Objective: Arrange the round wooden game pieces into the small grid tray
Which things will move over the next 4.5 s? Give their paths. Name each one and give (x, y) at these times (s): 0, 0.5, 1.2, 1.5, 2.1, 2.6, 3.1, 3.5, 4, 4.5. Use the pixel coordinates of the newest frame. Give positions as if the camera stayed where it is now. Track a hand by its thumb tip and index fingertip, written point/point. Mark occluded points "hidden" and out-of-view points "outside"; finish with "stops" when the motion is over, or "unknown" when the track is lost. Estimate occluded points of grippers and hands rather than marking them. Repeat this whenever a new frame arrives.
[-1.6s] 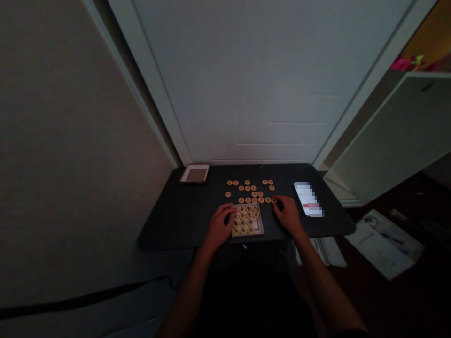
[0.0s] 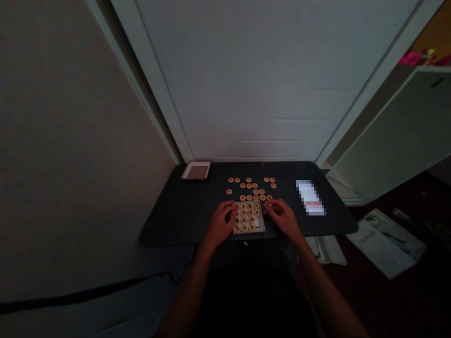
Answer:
round wooden game piece: (268, 206) (259, 213) (258, 216) stops
right hand: (268, 208)/(267, 204) (260, 214)/(259, 212) (257, 218)/(257, 218) (259, 218)/(258, 217) (261, 227)/(257, 218) (260, 224)/(258, 217) (260, 224)/(256, 217) (259, 223)/(257, 217) (259, 223)/(257, 217) (273, 203)/(272, 197)

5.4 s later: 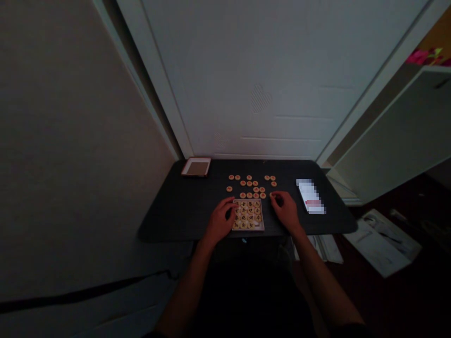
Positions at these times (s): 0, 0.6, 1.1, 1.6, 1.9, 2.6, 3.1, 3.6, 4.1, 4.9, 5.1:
round wooden game piece: (272, 195) (265, 203) (259, 205) (257, 208) stops
left hand: (234, 210)/(239, 208) (234, 211)/(239, 208) (245, 208)/(247, 204) (257, 210)/(258, 205) (255, 210)/(258, 204) (258, 214)/(258, 206) (258, 216)/(258, 209) (258, 216)/(260, 209) (256, 215)/(259, 208) (254, 214)/(258, 204) (255, 214)/(258, 203)
right hand: (273, 197)/(273, 195) (264, 208)/(265, 202) (260, 211)/(261, 205) (257, 213)/(258, 206) (257, 213)/(257, 205) (260, 211)/(257, 207) (261, 210)/(257, 208) (259, 211)/(257, 208) (260, 211)/(257, 207) stops

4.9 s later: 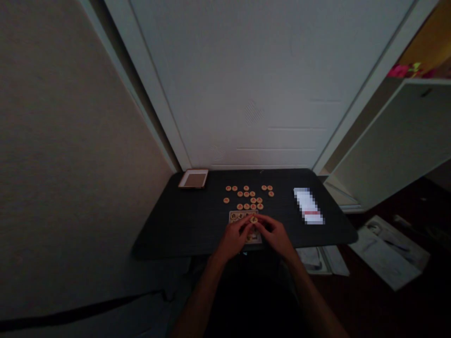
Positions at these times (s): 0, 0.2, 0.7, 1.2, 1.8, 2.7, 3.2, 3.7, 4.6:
round wooden game piece: (254, 221) (254, 220) (254, 220) (254, 220) (252, 221) (252, 228) (257, 235) stops
left hand: (252, 226)/(256, 216) (252, 226)/(255, 215) (252, 226)/(255, 216) (254, 226)/(254, 216) (254, 226)/(254, 219) (253, 229)/(256, 224) (257, 237)/(260, 235) (257, 237)/(260, 235) (245, 228)/(249, 226)

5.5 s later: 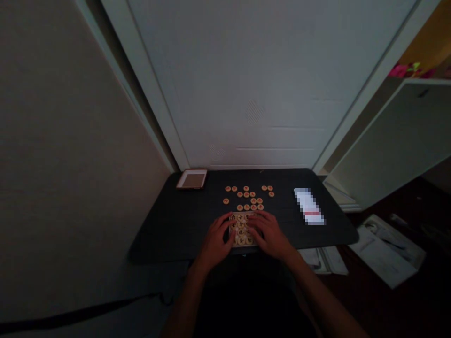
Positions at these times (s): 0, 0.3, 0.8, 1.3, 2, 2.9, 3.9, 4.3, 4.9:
left hand: (233, 232)/(238, 222) (234, 233)/(239, 225) (234, 232)/(241, 226) (234, 232)/(240, 227) (239, 237)/(242, 227) (239, 237)/(245, 223) (229, 189)/(228, 183) stops
right hand: (251, 233)/(247, 225) (249, 233)/(245, 226) (250, 236)/(246, 228) (251, 233)/(247, 226) (253, 239)/(248, 235) (252, 234)/(246, 222) (262, 220)/(258, 217) stops

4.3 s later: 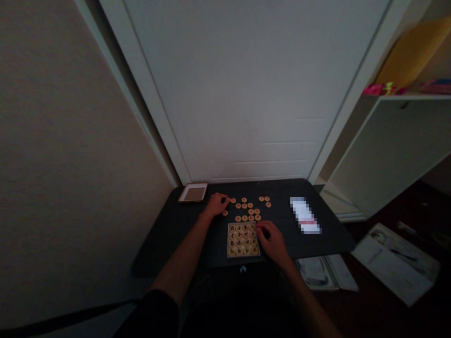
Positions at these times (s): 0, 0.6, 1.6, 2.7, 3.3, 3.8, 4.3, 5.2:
round wooden game piece: (228, 200) (227, 198) (227, 224) (221, 218) (229, 223) (232, 227) stops
left hand: (230, 201)/(230, 200) (231, 199)/(228, 198) (230, 226)/(230, 219) (224, 220)/(229, 218) (230, 226)/(229, 219) (234, 229)/(235, 226) (233, 228)/(234, 225) (234, 232)/(236, 226)

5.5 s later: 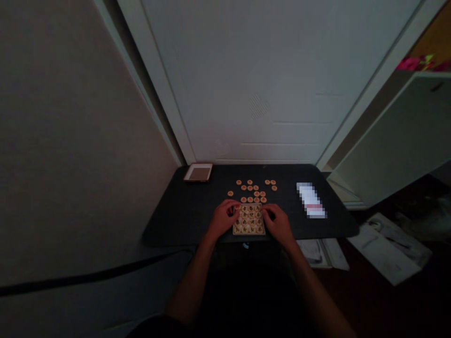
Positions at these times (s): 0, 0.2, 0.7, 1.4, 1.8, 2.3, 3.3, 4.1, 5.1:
round wooden game piece: (230, 193) (230, 193) (230, 193) (229, 194) (241, 201) (255, 211) (266, 207) (270, 205) (265, 208)
left hand: (237, 212)/(241, 206) (238, 211)/(241, 205) (230, 196)/(229, 190) (232, 196)/(231, 194) (243, 203)/(244, 200) (254, 212)/(256, 207) (235, 216)/(238, 209) stops
right hand: (265, 211)/(261, 210) (264, 211)/(261, 210) (264, 211)/(261, 210) (264, 211)/(261, 210) (268, 210)/(265, 208) (255, 213)/(253, 208) (267, 208)/(265, 204) (270, 207)/(273, 204) (269, 208)/(265, 203)

